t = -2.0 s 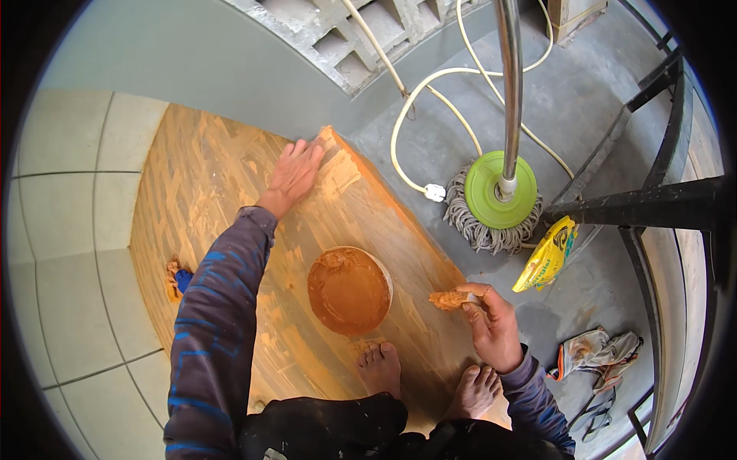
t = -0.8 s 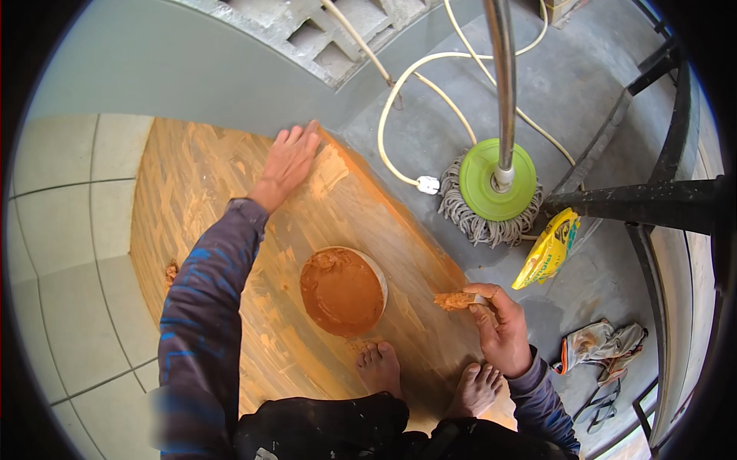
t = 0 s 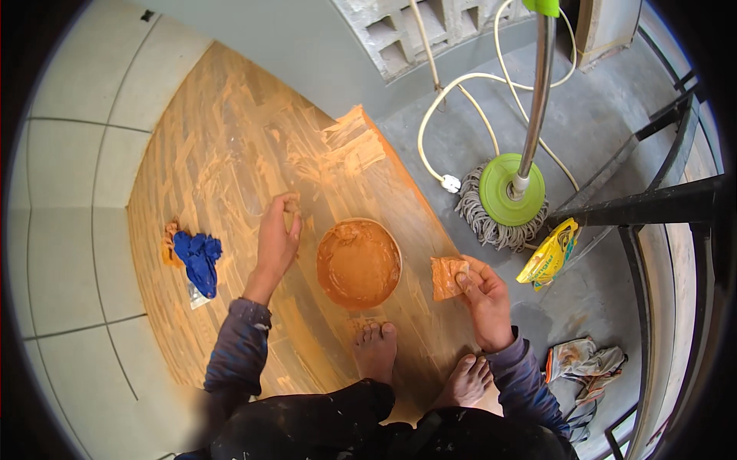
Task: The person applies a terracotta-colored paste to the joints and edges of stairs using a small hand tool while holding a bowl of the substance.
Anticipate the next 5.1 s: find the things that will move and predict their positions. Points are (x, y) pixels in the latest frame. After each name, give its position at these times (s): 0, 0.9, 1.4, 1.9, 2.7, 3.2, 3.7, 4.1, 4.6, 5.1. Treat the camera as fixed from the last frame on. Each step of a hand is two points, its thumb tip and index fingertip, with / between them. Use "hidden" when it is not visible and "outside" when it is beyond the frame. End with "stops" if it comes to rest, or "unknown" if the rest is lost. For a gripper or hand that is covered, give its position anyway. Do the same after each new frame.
bowl of terracotta paste: (358, 264) (370, 270) (363, 271) (394, 264) outside outside hidden hidden hidden hidden
small paste-covered scraper: (449, 277) (403, 321) (404, 289) (452, 280) outside hidden hidden hidden hidden hidden
left hand: (298, 215)/(294, 195) (338, 280)/(342, 274) (335, 279)/(335, 260) (343, 255)/(357, 238) outside/(189, 457) unknown
right hand: (459, 278)/(460, 258) (429, 322)/(410, 322) (415, 296)/(403, 280) (466, 288)/(467, 255) outside unknown

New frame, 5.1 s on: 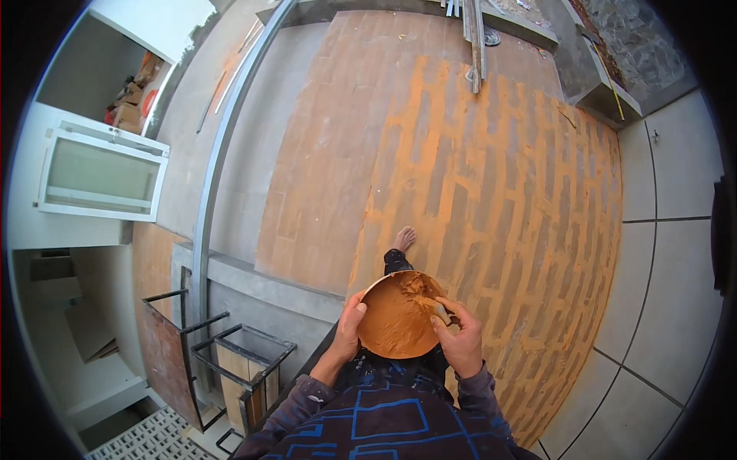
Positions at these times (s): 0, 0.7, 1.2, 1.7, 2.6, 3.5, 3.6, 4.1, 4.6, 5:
bowl of terracotta paste: (402, 315) (344, 98) (280, 113) (241, 136) (308, 216) (317, 224) stops
small paste-covered scraper: (434, 308) (362, 117) (267, 138) (223, 144) (298, 216) (307, 225) stops
left hand: (361, 303)/(375, 291) (337, 85)/(350, 95) (296, 90)/(303, 103) (266, 126)/(269, 137) (321, 213)/(320, 224) (322, 224)/(321, 232) (323, 223)/(322, 230) (325, 232)/(326, 235) (353, 286)/(351, 292) (354, 292)/(355, 296)
right hand: (434, 318)/(438, 301) (362, 121)/(375, 117) (266, 140)/(270, 142) (221, 153)/(224, 152) (297, 221)/(299, 220) (308, 223)/(308, 226) stops

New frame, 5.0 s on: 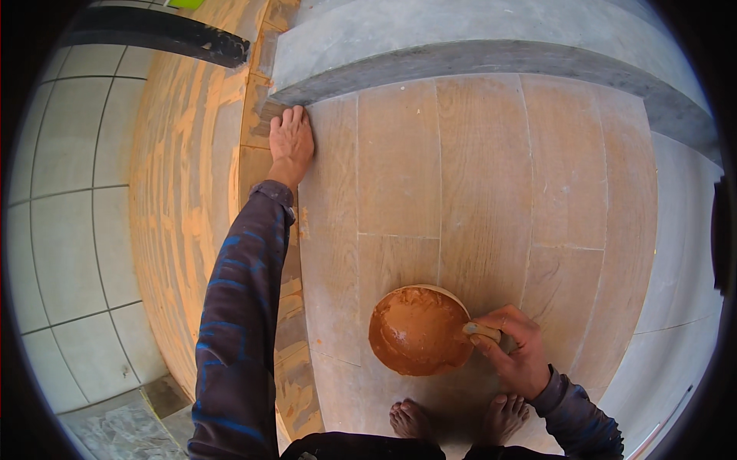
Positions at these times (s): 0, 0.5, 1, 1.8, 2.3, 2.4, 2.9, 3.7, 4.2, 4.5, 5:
small paste-covered scraper: (478, 333) (486, 332) (492, 332) (489, 336) (489, 337) (489, 338) (486, 334) (481, 345) (475, 345) (471, 345) (452, 365)
left hand: (304, 125)/(304, 117) (303, 151)/(301, 144) (301, 124)/(301, 112) (266, 98)/(268, 79) (268, 94)/(271, 84) (267, 97)/(269, 88) (304, 132)/(304, 117) (300, 149)/(300, 134) (310, 127)/(310, 117) (312, 150)/(309, 143) (309, 249)/(307, 233)
right hand: (477, 341)/(475, 326) (484, 340)/(481, 325) (493, 341)/(491, 324) (488, 344)/(486, 329) (489, 346)/(488, 330) (489, 347)/(488, 330) (485, 342)/(482, 327) (479, 354)/(475, 339) (473, 354)/(471, 339) (471, 352)/(467, 338) (456, 372)/(450, 357)

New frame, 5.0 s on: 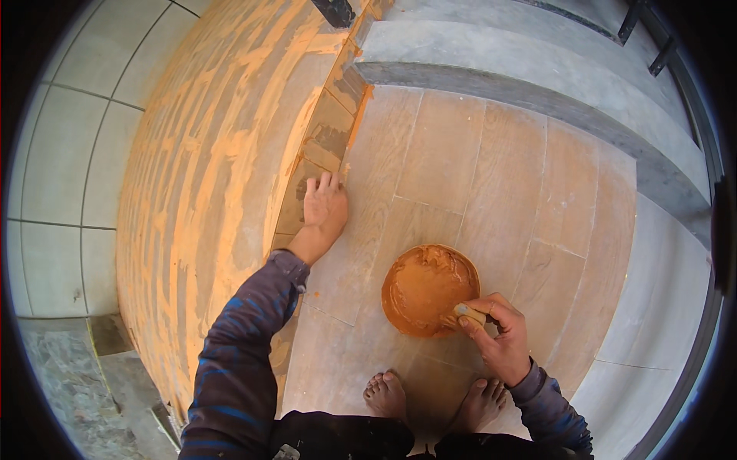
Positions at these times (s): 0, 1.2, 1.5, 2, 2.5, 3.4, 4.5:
small paste-covered scraper: (465, 315) (473, 303) (469, 303) (472, 308) (468, 309) (478, 308) (485, 301)
left hand: (339, 202)/(340, 189) (428, 280)/(426, 268) (376, 198)/(379, 193) (405, 190)/(404, 178) (367, 103)/(369, 96) (370, 102)/(369, 95) (337, 171)/(340, 158)
right hand: (467, 323)/(465, 307) (478, 302)/(480, 290) (476, 304)/(477, 292) (476, 314)/(477, 299) (476, 315)/(477, 300) (486, 315)/(487, 300) (492, 308)/(493, 294)

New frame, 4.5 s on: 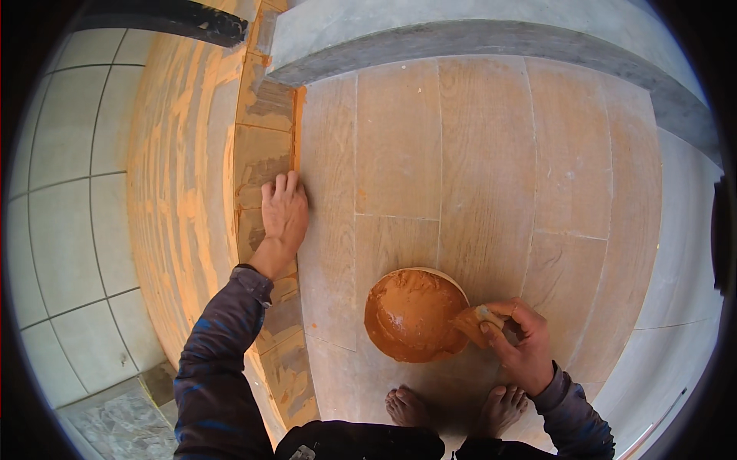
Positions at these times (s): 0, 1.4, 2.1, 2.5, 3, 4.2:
small paste-covered scraper: (477, 323) (477, 325) (460, 328) (462, 327) (460, 328) (462, 340)
left hand: (293, 195)/(292, 180) (289, 179)/(288, 155) (387, 314)/(402, 287) (393, 303)/(394, 287) (297, 169)/(293, 155) (297, 152)/(293, 130)
right hand: (486, 329)/(486, 313) (486, 331)/(486, 313) (468, 333)/(467, 316) (470, 330)/(469, 315) (468, 335)/(467, 318) (472, 345)/(469, 327)

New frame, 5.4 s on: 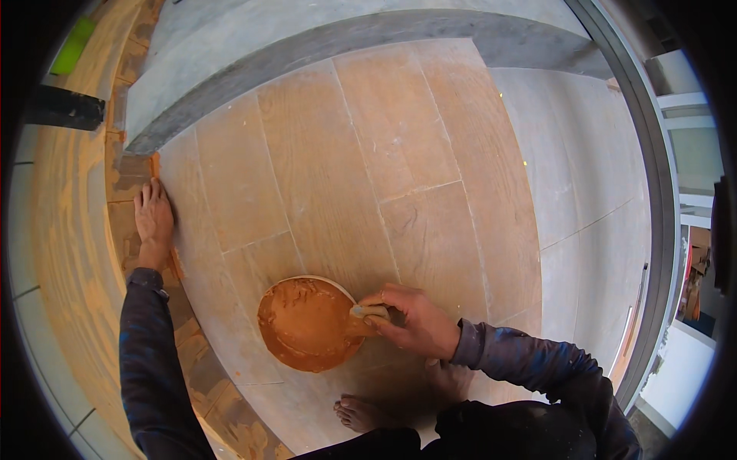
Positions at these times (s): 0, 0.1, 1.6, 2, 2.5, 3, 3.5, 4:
small paste-covered scraper: (365, 319) (362, 319) (472, 310) (459, 314) (527, 338) (355, 335) (252, 270) (161, 144)
left hand: (159, 202)/(155, 184) (159, 202)/(155, 183) (177, 331)/(163, 302) (177, 326)/(163, 304) (181, 260)/(168, 237) (177, 243)/(165, 219) (206, 321)/(190, 299) (258, 370)/(247, 344)
right hand: (372, 325)/(360, 306) (371, 324)/(359, 305) (473, 314)/(467, 295) (470, 310)/(460, 295) (538, 330)/(535, 322) (369, 337)/(356, 318) (249, 263)/(245, 252) (166, 149)/(161, 139)

